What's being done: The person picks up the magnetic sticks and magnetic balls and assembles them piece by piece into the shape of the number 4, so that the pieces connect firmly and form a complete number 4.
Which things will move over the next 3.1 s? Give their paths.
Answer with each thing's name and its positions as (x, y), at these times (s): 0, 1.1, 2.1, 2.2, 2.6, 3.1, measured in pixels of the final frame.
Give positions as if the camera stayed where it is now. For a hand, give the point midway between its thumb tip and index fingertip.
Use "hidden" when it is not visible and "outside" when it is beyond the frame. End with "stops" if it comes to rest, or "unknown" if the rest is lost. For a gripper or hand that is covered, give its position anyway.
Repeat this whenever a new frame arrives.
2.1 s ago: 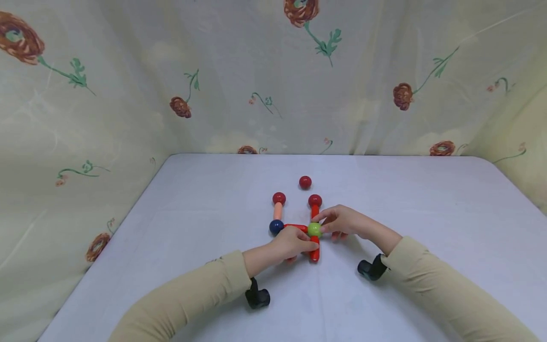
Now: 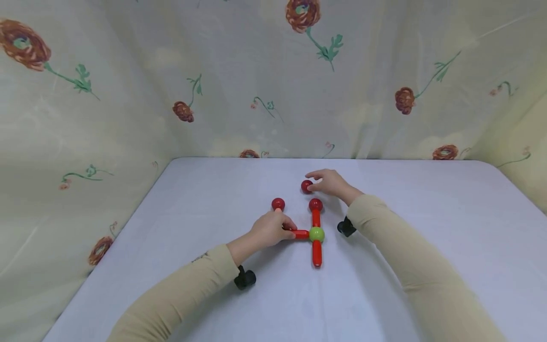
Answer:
red magnetic ball: (307, 186) (309, 183) (327, 269) (326, 275) (326, 276) (322, 272)
left hand: (300, 230) (301, 231) (322, 227) stops
right hand: (310, 182) (312, 182) (327, 264) (326, 269) stops

